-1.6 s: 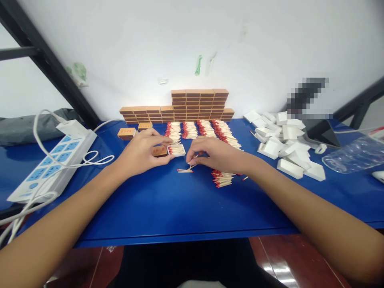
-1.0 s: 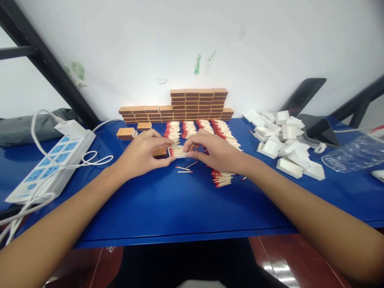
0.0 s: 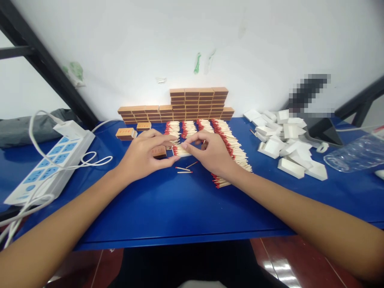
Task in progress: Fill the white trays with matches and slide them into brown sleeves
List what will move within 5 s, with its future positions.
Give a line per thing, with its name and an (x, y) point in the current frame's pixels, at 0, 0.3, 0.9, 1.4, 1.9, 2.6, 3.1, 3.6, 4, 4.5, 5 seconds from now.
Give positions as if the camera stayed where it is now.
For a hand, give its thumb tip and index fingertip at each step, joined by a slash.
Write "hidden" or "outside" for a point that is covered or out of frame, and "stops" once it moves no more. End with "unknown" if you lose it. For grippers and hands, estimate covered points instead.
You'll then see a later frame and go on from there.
white match tray: (181, 150) (181, 150) (180, 157) (179, 158) (180, 159) (177, 155) (180, 158) (180, 160) (176, 156) (180, 160) (180, 162)
red-tipped match: (185, 172) (185, 172) (185, 172) (185, 172) (185, 172) (185, 172) (185, 172) (185, 172) (182, 173) (180, 146) hidden
red-tipped match: (183, 169) (183, 169) (183, 169) (183, 169) (183, 169) (182, 167) (182, 152) hidden hidden hidden hidden
left hand: (176, 156)/(178, 140) (178, 157)/(179, 147) (176, 163)/(181, 152) (176, 163)/(181, 149) (176, 164)/(180, 150) (174, 160)/(177, 145) (176, 163)/(179, 146) (175, 164)/(181, 147) (174, 161)/(178, 145) (176, 166)/(182, 144) (176, 167)/(183, 144)
right hand: (181, 144)/(184, 146) (188, 142)/(190, 144) (194, 164)/(195, 167) (191, 145)/(184, 143) (184, 155)/(184, 157) (189, 162)/(189, 164) (187, 153)/(188, 155) (188, 154)/(186, 156) (184, 175)/(186, 177) (185, 147)/(182, 148) (183, 155)/(184, 157)

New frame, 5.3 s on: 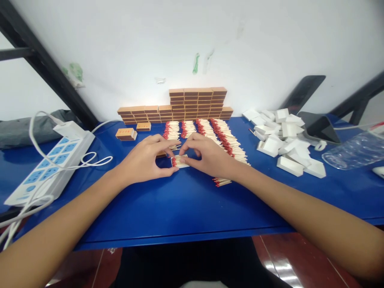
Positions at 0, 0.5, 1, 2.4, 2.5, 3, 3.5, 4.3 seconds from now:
white match tray: (180, 162) (181, 162) (181, 161) (184, 154) (184, 154) (183, 156) (181, 161) (181, 161)
brown matchbox sleeve: (161, 154) (161, 154) (158, 151) (168, 154) (168, 155) (167, 157) (166, 162) (166, 162)
left hand: (177, 165)/(183, 145) (176, 166)/(183, 145) (162, 157)/(157, 145) (169, 163)/(167, 152) (168, 163)/(166, 153) (170, 165)/(170, 156) (171, 169)/(171, 160) (171, 169)/(170, 161)
right hand: (183, 159)/(182, 157) (187, 158)/(178, 163) (182, 167)/(177, 157) (184, 162)/(179, 151) (184, 162)/(178, 152) (182, 164)/(177, 153) (188, 159)/(178, 158) (194, 170)/(198, 174)

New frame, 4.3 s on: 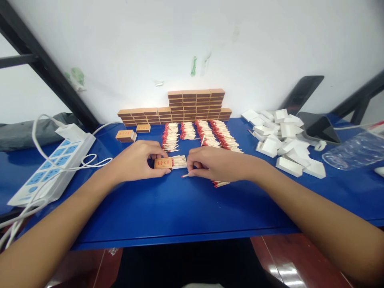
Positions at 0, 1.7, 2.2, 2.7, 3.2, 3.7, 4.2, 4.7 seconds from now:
white match tray: (179, 162) (178, 165) (179, 163) (179, 158) (174, 145) (178, 151) (175, 147) hidden
brown matchbox sleeve: (163, 163) (164, 163) (163, 161) (164, 159) (162, 149) (164, 153) (165, 149) (160, 144)
left hand: (169, 170)/(168, 162) (170, 171)/(171, 162) (171, 169)/(171, 161) (173, 169)/(173, 158) (173, 156)/(167, 148) (174, 162)/(170, 148) (174, 155)/(171, 143) (170, 149)/(166, 140)
right hand: (191, 171)/(195, 175) (182, 168)/(176, 173) (181, 170)/(171, 167) (177, 165)/(169, 155) (179, 148)/(175, 137) (178, 149)/(178, 144) (174, 148)/(172, 140) (175, 163)/(162, 138)

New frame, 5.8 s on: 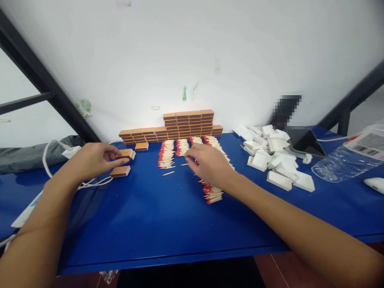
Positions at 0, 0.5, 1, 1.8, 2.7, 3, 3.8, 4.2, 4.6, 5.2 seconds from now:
white match tray: (260, 162) (260, 162) (230, 163) (169, 166) (158, 161) (164, 169) (155, 160) (154, 161) (163, 171) (162, 168)
red-tipped match: (184, 164) (184, 164) (184, 164) (184, 164) hidden hidden (167, 173) (167, 172) (165, 171) hidden
left hand: (135, 154)/(126, 153) (158, 165)/(160, 161) (157, 164)/(158, 164) (166, 172)/(167, 162) (156, 167)/(154, 158) (164, 176)/(161, 166) (153, 166)/(150, 157) (152, 167)/(149, 158) (162, 178)/(160, 169) (162, 174)/(158, 165)
right hand: (189, 157)/(187, 160) (252, 157)/(253, 147) unknown

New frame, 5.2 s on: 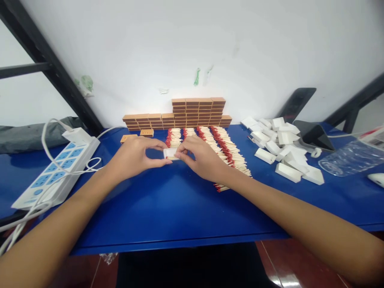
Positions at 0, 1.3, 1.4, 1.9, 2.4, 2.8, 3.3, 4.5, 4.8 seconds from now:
white match tray: (172, 154) (167, 150) (172, 153) (160, 141) (161, 145) (172, 153) (162, 141) (175, 157) (169, 149)
left hand: (171, 160)/(166, 151) (166, 158)/(162, 149) (170, 160)/(167, 149) (157, 146)/(153, 138) (159, 152)/(156, 141) (171, 160)/(168, 149) (159, 146)/(155, 138) (175, 163)/(172, 153) (168, 156)/(165, 147)
right hand: (178, 153)/(180, 157) (181, 147)/(182, 151) (179, 149)/(180, 153) (177, 156)/(174, 156) (179, 155)/(180, 159) (177, 149)/(178, 154) (182, 153)/(182, 155) (182, 154)/(182, 156) (186, 154)/(184, 154)

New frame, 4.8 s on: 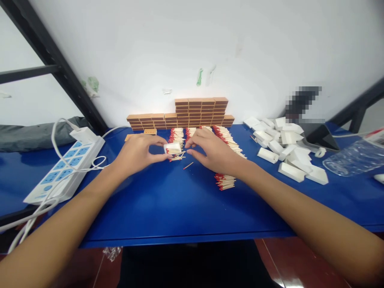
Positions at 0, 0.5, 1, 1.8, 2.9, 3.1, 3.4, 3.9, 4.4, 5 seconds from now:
white match tray: (172, 148) (168, 144) (169, 144) (168, 145) (167, 140) (167, 142) (166, 142) (175, 152) (166, 142) (176, 152)
red-tipped match: (188, 166) (180, 163) (181, 163) (177, 165) hidden hidden hidden hidden hidden hidden
left hand: (171, 155)/(168, 146) (167, 151)/(163, 143) (166, 151)/(163, 142) (166, 151)/(162, 143) (166, 147)/(161, 140) (166, 148)/(161, 141) (165, 148)/(161, 141) (173, 159)/(170, 149) (166, 148)/(162, 141) (174, 160)/(171, 149)
right hand: (189, 152)/(187, 152) (186, 160)/(186, 160) (187, 153)/(188, 157) (182, 161)/(184, 163) (181, 155)/(178, 155) (180, 158)/(180, 160) (181, 159)/(182, 163) (185, 149)/(186, 154) (181, 155)/(181, 157) (185, 148)/(185, 152)

